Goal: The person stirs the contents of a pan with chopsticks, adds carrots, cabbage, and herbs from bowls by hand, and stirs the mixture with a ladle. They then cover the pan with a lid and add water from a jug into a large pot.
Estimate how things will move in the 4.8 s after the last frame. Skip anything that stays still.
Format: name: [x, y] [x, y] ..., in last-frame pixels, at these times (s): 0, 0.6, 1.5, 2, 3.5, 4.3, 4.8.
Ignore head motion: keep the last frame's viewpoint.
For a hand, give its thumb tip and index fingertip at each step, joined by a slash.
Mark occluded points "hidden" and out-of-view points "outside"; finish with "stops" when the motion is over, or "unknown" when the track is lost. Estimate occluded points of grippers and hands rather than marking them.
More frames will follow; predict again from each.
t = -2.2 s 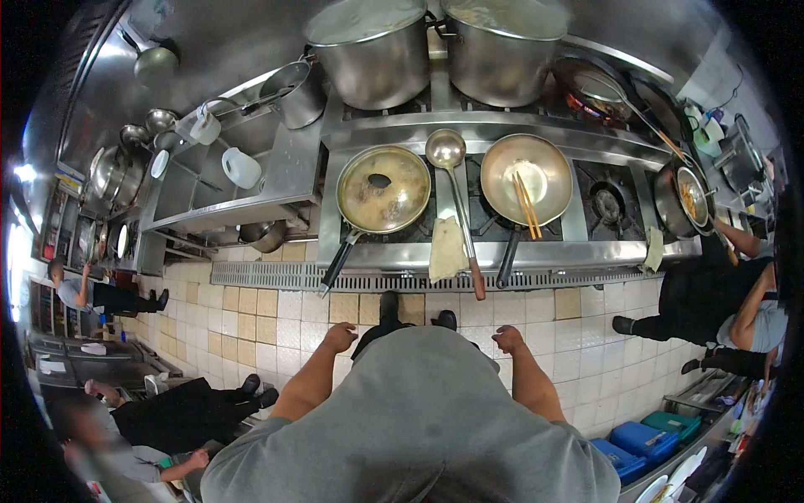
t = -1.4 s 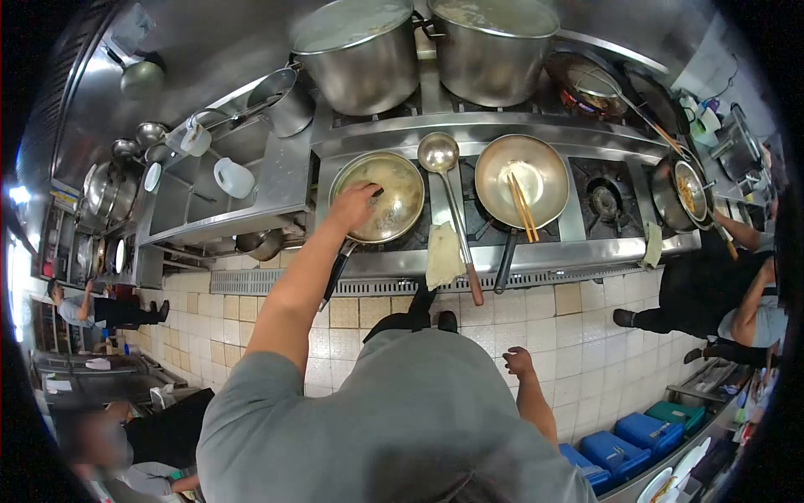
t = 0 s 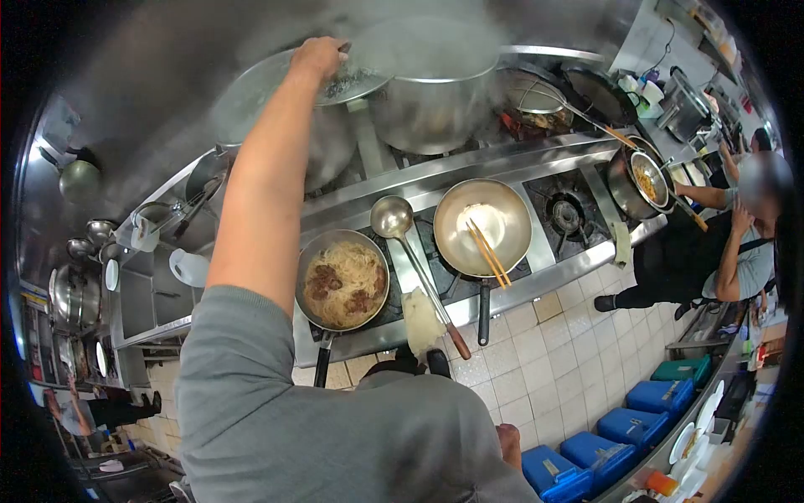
wooden chopstick: [485, 254] [485, 254] [487, 250] [344, 323] [311, 288] [324, 290] [325, 297]
wooden chopstick: [490, 251] [490, 251] [490, 249] [343, 324] [369, 265] [367, 276] [369, 277]
left hand: [344, 53]/[345, 39] [268, 115]/[259, 94] [338, 406]/[334, 393] [359, 350]/[371, 346] [291, 302]/[291, 297] [300, 298]/[297, 295] [294, 306]/[298, 303]
right hand: [495, 425]/[498, 421] [525, 338]/[528, 331] [500, 272]/[503, 264] [368, 365]/[364, 365] [394, 266]/[389, 263] [392, 272]/[388, 270] [395, 273]/[393, 272]

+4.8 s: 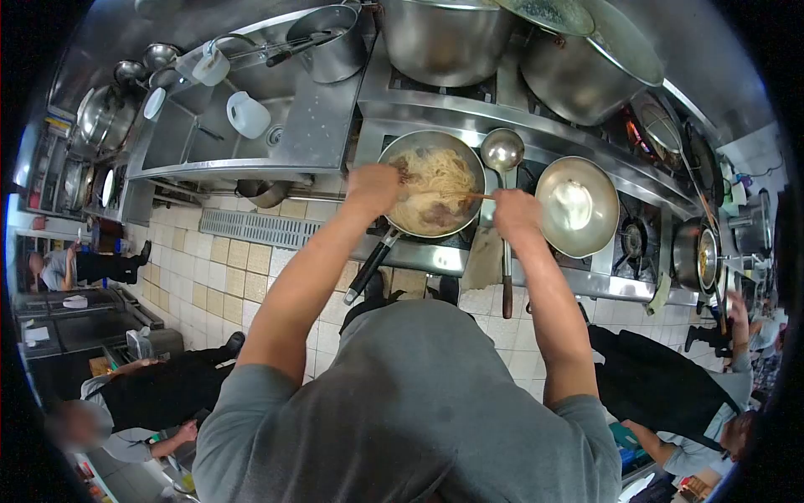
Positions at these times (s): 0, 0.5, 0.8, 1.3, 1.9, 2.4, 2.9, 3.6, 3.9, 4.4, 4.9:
wooden chopstick: [415, 192] [374, 196] [397, 177] [387, 174] [393, 177] [373, 171] [371, 193] [395, 187] [383, 186] [380, 180] [378, 193]
wooden chopstick: [475, 195] [479, 189] [467, 182] [484, 197] [457, 194] [487, 203] [476, 208] [456, 193] [441, 189] [443, 181] [446, 174]
left hand: [382, 186]/[385, 185] [348, 197]/[348, 195] [368, 184]/[378, 177] [360, 182]/[371, 175] [364, 178]/[372, 173] [345, 173]/[348, 171] [340, 197]/[348, 194] [369, 192]/[380, 183] [350, 189]/[361, 182] [362, 180]/[359, 179] [352, 196]/[353, 198]
right hand: [506, 203]/[501, 202] [510, 204]/[503, 197] [498, 201]/[489, 192] [513, 211]/[505, 199] [490, 199]/[488, 200] [519, 210]/[514, 207] [513, 215]/[506, 209] [484, 200]/[482, 198] [478, 201]/[473, 197] [465, 178]/[464, 178] [476, 181]/[470, 174]

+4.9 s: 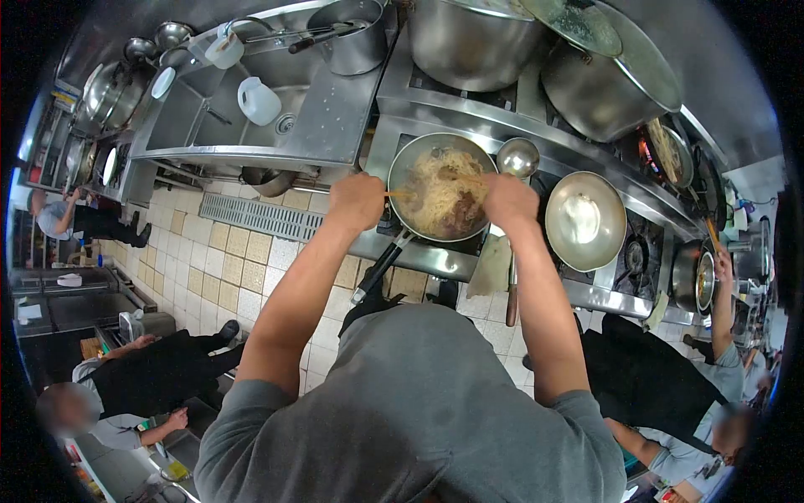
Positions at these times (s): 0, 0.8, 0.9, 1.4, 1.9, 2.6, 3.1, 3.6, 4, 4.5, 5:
wooden chopstick: [397, 194] [412, 167] [400, 166] [398, 174] [399, 186] [402, 180] [371, 205] [400, 194] [437, 178] [372, 185] [576, 238]
wooden chopstick: [466, 180] [477, 189] [493, 185] [499, 189] [504, 194] [499, 218] [498, 244] [489, 218] [487, 192] [503, 230] [579, 239]
left hand: [370, 195]/[370, 197] [389, 173]/[389, 170] [380, 171]/[381, 169] [370, 173]/[380, 167] [373, 187]/[385, 182] [381, 179]/[387, 177] [349, 220]/[360, 208] [376, 210]/[387, 199] [408, 186]/[422, 177] [366, 225]/[371, 213] [450, 247]/[444, 231]
right hand: [496, 190]/[490, 183] [510, 210]/[502, 195] [522, 208]/[513, 192] [527, 201]/[518, 192] [531, 210]/[526, 205] [532, 241]/[526, 231] [528, 269]/[525, 261] [521, 253]/[520, 240] [525, 222]/[522, 216] [516, 274]/[515, 269] [569, 257]/[563, 259]

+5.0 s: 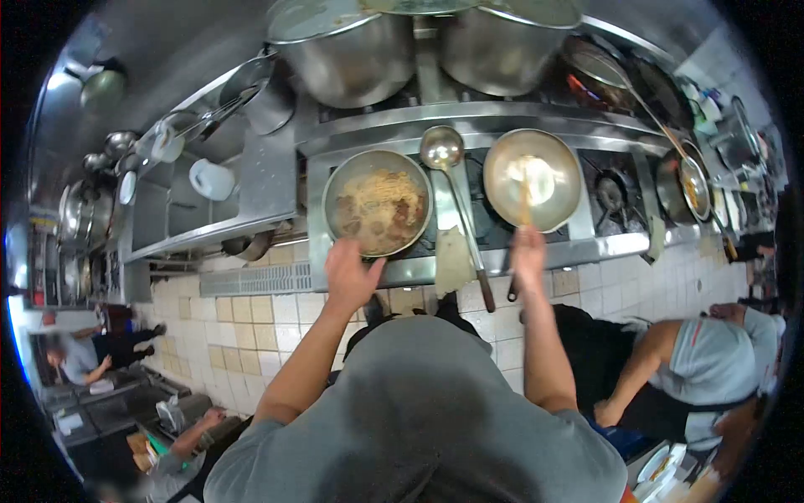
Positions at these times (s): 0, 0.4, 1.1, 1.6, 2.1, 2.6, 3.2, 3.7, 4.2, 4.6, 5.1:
steel ladle with wooden handle: [461, 214] [461, 214] [461, 214] [461, 214] [457, 212] [449, 221] [454, 218] [415, 210] [207, 65] [190, 71] [177, 230]
left hand: [380, 259]/[368, 247] [366, 300]/[357, 298] [371, 292]/[364, 296] [341, 284]/[343, 284] [295, 307]/[295, 311] [286, 345]/[284, 349] [301, 311]/[296, 309] [283, 357]/[284, 366] [279, 302]/[282, 303] [273, 364]/[277, 369] [271, 305]/[272, 308]
right hand: [518, 224]/[515, 228] [537, 223]/[545, 221] [541, 225]/[558, 213] [485, 254]/[489, 253] [465, 284]/[477, 269] [442, 320]/[446, 321] [481, 287]/[491, 282] [447, 312]/[455, 305] [238, 78]/[244, 84] [219, 53]/[225, 57] [271, 269]/[261, 241]

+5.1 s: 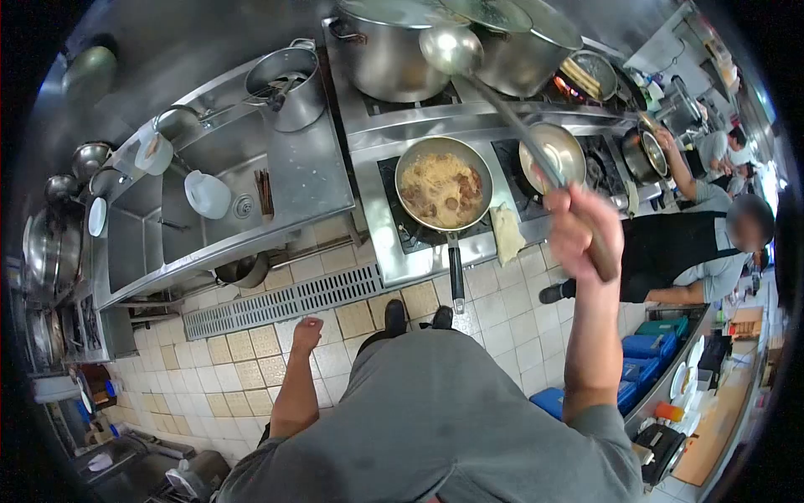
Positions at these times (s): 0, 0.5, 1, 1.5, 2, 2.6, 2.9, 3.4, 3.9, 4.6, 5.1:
steel ladle with wooden handle: [521, 136] [514, 227] [500, 203] [489, 185] stops
steel container of shredded carrots: hidden hidden hidden hidden hidden hidden outside outside [573, 473] [524, 377] [451, 260]
handful of shredded carrots: hidden hidden hidden hidden hidden hidden hidden hidden hidden [529, 386] [486, 246]
left hand: [321, 318]/[320, 322] [417, 285]/[418, 280] [465, 339]/[465, 336] [529, 374]/[528, 372] [541, 448]/[542, 443] [548, 483]/[551, 478] outside [572, 502]/[571, 502] [569, 457]/[566, 457] [500, 370]/[488, 374] [426, 261]/[430, 255]
right hand: [579, 181]/[543, 168] [515, 280]/[519, 261] [522, 251]/[526, 244] [551, 467]/[544, 467] unknown

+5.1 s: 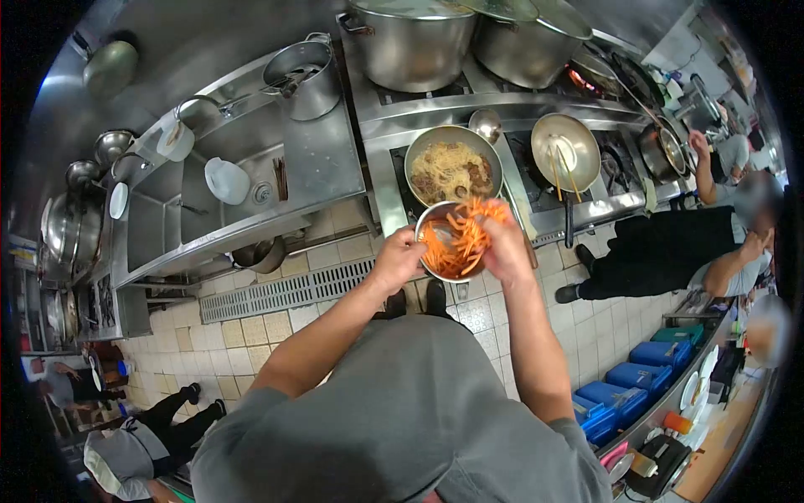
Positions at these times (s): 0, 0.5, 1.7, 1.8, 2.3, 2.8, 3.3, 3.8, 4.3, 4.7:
steel container of shredded carrots: [452, 241] [350, 236] [324, 254] [325, 255] [329, 253] [348, 241] [395, 239] [368, 233] [360, 232] [402, 227]
handful of shredded carrots: [477, 221] [456, 159] [449, 163] stops
left hand: [426, 241]/[432, 237] [329, 249]/[330, 243] [306, 269]/[308, 266] [305, 270]/[306, 267] [309, 268]/[310, 269] [326, 255]/[330, 252] [368, 248]/[372, 243] [345, 241]/[348, 238] [337, 242]/[341, 238] [371, 232]/[374, 232]
right hand: [479, 212]/[483, 200] [449, 161]/[447, 153] [475, 144]/[473, 141] [476, 154]/[472, 151] [466, 177]/[461, 174] [430, 187]/[426, 181] [381, 237]/[382, 235] [451, 176]/[448, 175] [476, 156]/[476, 153] [390, 232]/[394, 225]

